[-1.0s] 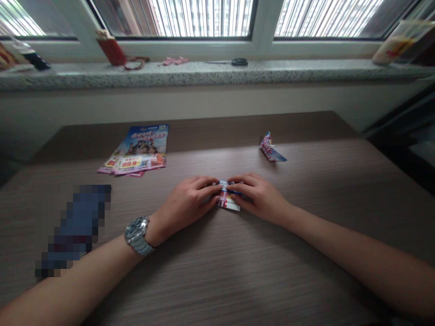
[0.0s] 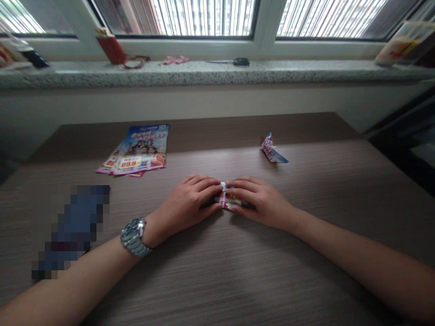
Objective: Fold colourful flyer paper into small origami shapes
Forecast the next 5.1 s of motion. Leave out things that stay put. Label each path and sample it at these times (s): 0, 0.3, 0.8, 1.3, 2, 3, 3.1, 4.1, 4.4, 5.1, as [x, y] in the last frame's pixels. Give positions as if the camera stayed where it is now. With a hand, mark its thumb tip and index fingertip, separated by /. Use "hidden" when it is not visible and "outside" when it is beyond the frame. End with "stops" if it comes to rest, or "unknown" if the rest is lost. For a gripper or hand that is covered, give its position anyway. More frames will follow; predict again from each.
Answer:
colourful flyer paper folded into a small square: [226, 197] [227, 195] [225, 192] [227, 190] [224, 194] [223, 199] [225, 200] [229, 211] [228, 212] [227, 215]
left hand: [221, 205]/[226, 189] [220, 206]/[224, 190] [218, 200]/[221, 190] [212, 187]/[218, 185] [216, 188]/[217, 181] [218, 188]/[214, 189] [219, 189]/[216, 190] [223, 196]/[220, 199] [225, 197]/[225, 198] [226, 197]/[226, 201]
right hand: [232, 209]/[224, 196] [232, 211]/[224, 197] [238, 198]/[225, 190] [237, 195]/[231, 189] [237, 187]/[231, 187] [235, 189]/[229, 192] [234, 192]/[231, 198] [234, 193]/[230, 200] [233, 194]/[229, 201] [230, 200]/[232, 209]

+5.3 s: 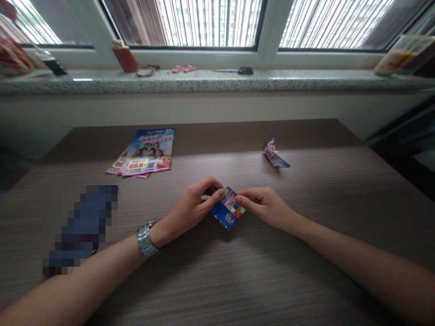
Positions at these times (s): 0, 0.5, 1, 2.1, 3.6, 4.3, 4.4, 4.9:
left hand: [226, 193]/[225, 196] [227, 194]/[225, 195] [222, 189]/[220, 191] [226, 195]/[230, 193] [229, 200]/[230, 200] stops
right hand: [235, 200]/[231, 207] [234, 202]/[233, 209] [236, 197]/[234, 205] [236, 199]/[234, 198] [235, 208]/[234, 206] [235, 208]/[234, 205] [235, 208]/[234, 206] [237, 206]/[236, 204]

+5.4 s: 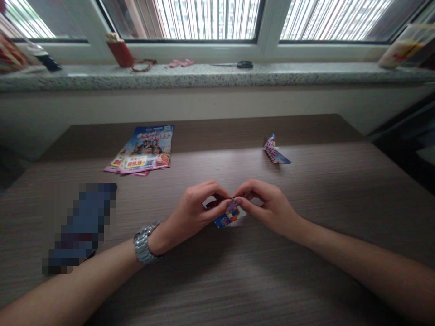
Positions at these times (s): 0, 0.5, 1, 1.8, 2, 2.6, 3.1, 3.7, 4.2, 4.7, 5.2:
colourful flyer paper folded into a small square: [228, 212] [227, 196] [227, 187] [225, 197] [225, 196] [232, 196] [233, 192] [231, 200] [241, 191] stops
left hand: [231, 203]/[230, 203] [232, 205]/[233, 191] [230, 209]/[227, 174] [225, 191]/[226, 188] [225, 188]/[223, 190] [226, 190]/[225, 195] [222, 186]/[220, 194] [222, 189]/[223, 189] [231, 213]/[238, 188] [232, 213]/[239, 189] [226, 224]/[241, 200]
right hand: [236, 201]/[236, 201] [240, 192]/[239, 191] [246, 184]/[246, 182] [237, 193]/[237, 198] [236, 196]/[236, 199] [241, 186]/[241, 190] [241, 184]/[242, 188] [239, 186]/[242, 192] [247, 178]/[247, 179] [231, 209]/[230, 177] [232, 210]/[230, 178]

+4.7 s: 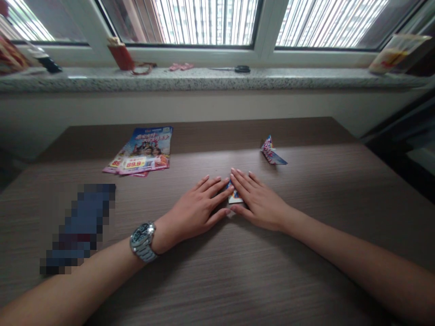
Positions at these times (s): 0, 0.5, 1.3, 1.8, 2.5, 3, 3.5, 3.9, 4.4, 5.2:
colourful flyer paper folded into a small square: [238, 191] [237, 191] [239, 191] [235, 188] [231, 184] [231, 185] [230, 189] stops
left hand: [230, 213]/[237, 189] [224, 223]/[239, 200] [228, 220]/[239, 200] [227, 219]/[239, 198] [224, 213]/[232, 190] [222, 209]/[229, 187] [223, 210]/[232, 195] [226, 209]/[232, 196] [225, 204]/[229, 197] [225, 202]/[229, 198]
right hand: [229, 209]/[228, 177] [230, 209]/[228, 178] [237, 204]/[236, 174] [240, 201]/[234, 176] [239, 203]/[234, 183] [243, 203]/[237, 193] [243, 202]/[233, 193] [243, 202]/[232, 195] [241, 203]/[231, 198] [240, 201]/[231, 198]

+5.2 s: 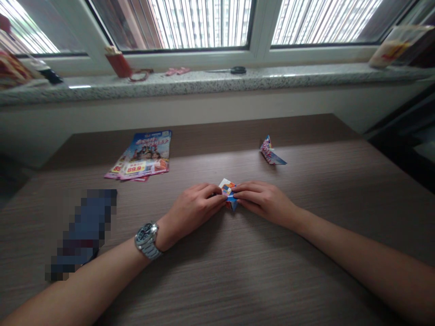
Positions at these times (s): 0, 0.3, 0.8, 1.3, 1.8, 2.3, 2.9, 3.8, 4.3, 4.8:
colourful flyer paper folded into a small square: [228, 194] [228, 195] [229, 195] [230, 197] [229, 197] [229, 198] [233, 203] [232, 196] stops
left hand: [225, 204]/[229, 200] [224, 201]/[226, 200] [222, 200]/[221, 198] [221, 197]/[220, 195] [221, 194]/[220, 192] [222, 197]/[228, 191] [225, 204]/[233, 196] [224, 197]/[228, 185] [223, 196]/[229, 190] [224, 194]/[226, 190]
right hand: [239, 203]/[231, 200] [239, 202]/[231, 198] [239, 196]/[235, 196] [239, 192]/[237, 189] [237, 196]/[227, 186] [234, 199]/[225, 188] [234, 201]/[228, 186] [238, 198]/[237, 179] [237, 194]/[237, 190] [239, 189]/[241, 189]

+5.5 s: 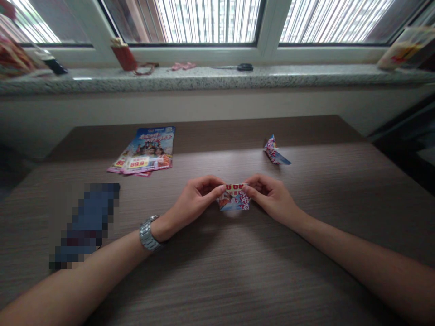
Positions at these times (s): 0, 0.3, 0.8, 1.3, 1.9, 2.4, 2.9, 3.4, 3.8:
colourful flyer paper folded into a small square: [233, 197] [234, 198] [234, 201] [233, 205] [234, 202] [235, 200] [234, 206] stops
left hand: [228, 190]/[228, 190] [228, 190]/[229, 189] [230, 194]/[230, 194] [230, 195]/[231, 197] [228, 190]/[229, 195] [224, 185]/[227, 194] [231, 197]/[231, 198] stops
right hand: [243, 189]/[243, 190] [243, 189]/[243, 191] [241, 192]/[243, 194] [239, 194]/[238, 196] [242, 191]/[240, 195] [243, 189]/[240, 192] [240, 195]/[236, 197] [235, 206]/[236, 196] [235, 205]/[236, 198]

